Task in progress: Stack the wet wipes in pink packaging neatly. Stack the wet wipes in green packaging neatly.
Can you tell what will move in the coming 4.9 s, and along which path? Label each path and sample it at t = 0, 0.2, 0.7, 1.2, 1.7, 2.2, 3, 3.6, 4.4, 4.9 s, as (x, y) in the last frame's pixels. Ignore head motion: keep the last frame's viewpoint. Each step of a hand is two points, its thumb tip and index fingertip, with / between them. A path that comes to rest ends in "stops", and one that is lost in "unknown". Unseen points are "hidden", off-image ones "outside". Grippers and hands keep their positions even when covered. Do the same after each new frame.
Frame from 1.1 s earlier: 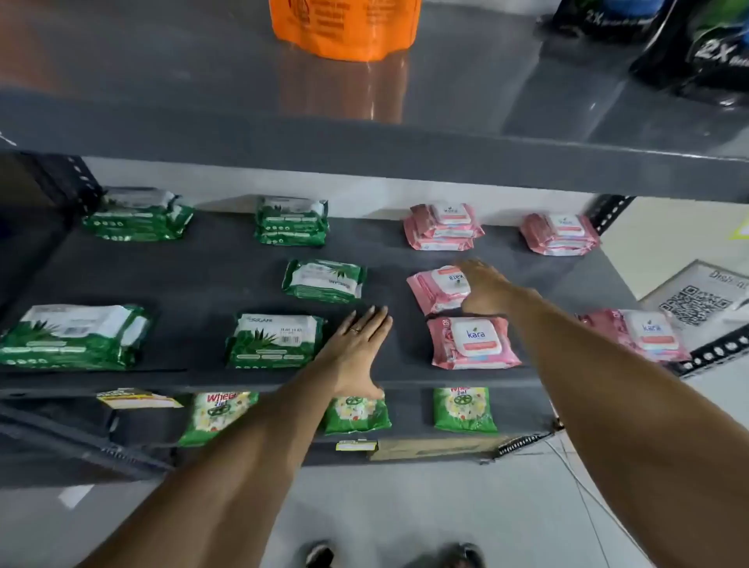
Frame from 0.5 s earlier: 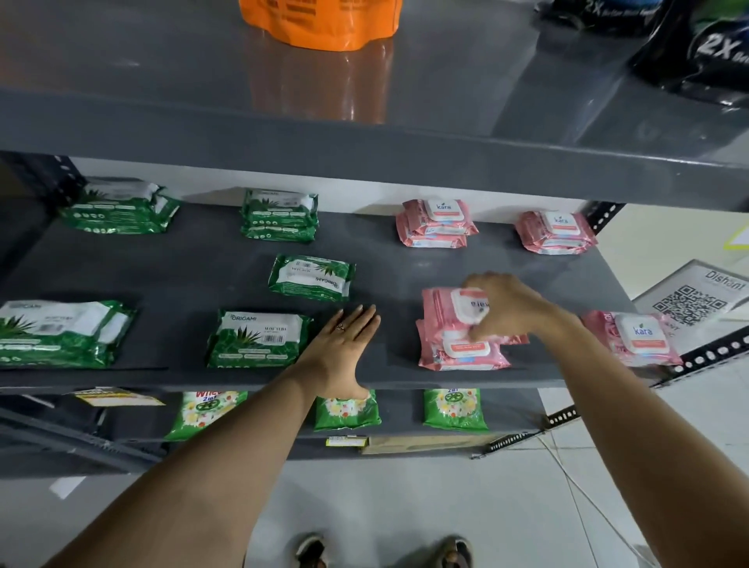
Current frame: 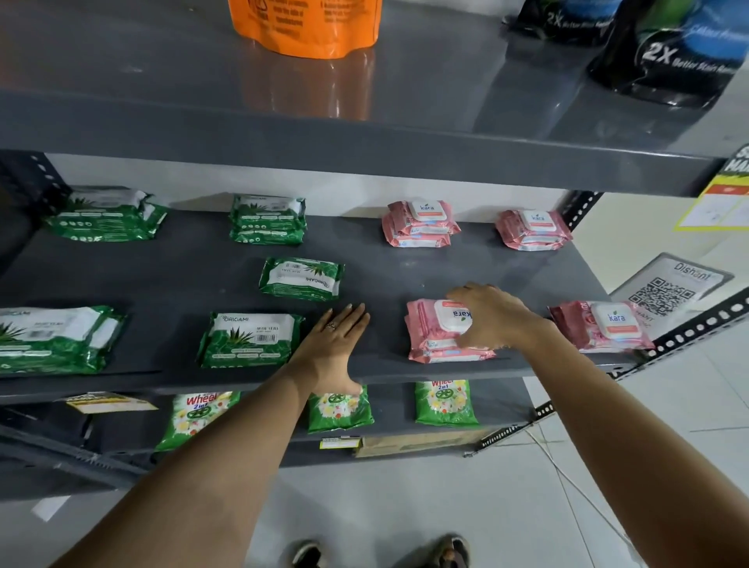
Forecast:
green aloe wet wipes pack: (302, 279) (302, 279) (302, 279) (302, 279) (302, 279) (302, 279) (302, 279) (302, 279) (270, 277) (246, 318)
left hand: (365, 385)/(366, 309) (366, 384)/(366, 309) (365, 386)/(365, 310) (365, 385)/(366, 309) (365, 386)/(365, 311) (364, 386)/(365, 310) (364, 388)/(364, 312) (365, 388)/(362, 309) (206, 396)/(189, 310) (198, 395)/(185, 311)
right hand: (459, 344)/(447, 295) (476, 346)/(435, 300) (434, 330)/(456, 299) (453, 338)/(450, 292) (455, 350)/(436, 295) (464, 349)/(443, 280) (472, 347)/(448, 294) (446, 287)/(400, 254) (278, 309)/(287, 272) (251, 329)/(257, 289)

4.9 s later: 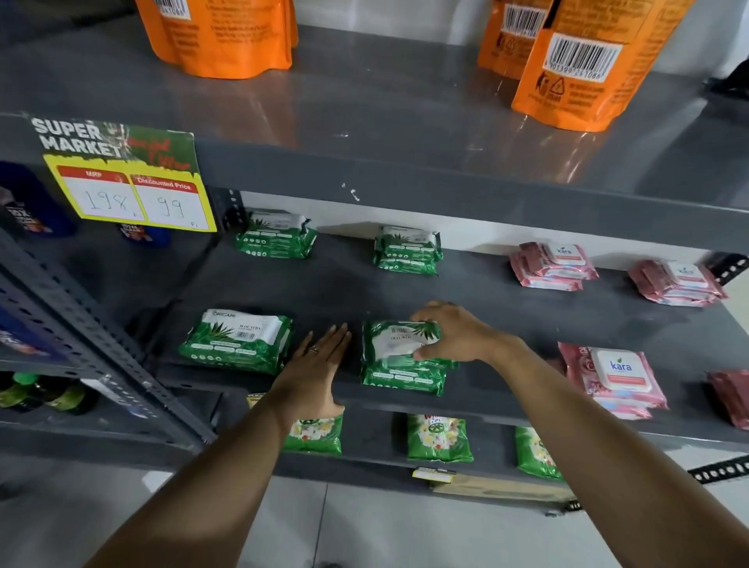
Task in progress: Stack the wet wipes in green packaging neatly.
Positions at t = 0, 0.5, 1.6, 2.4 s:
right hand: (414, 355)/(412, 316) (387, 356)/(399, 321) (413, 378)/(399, 322) (411, 382)/(398, 327)

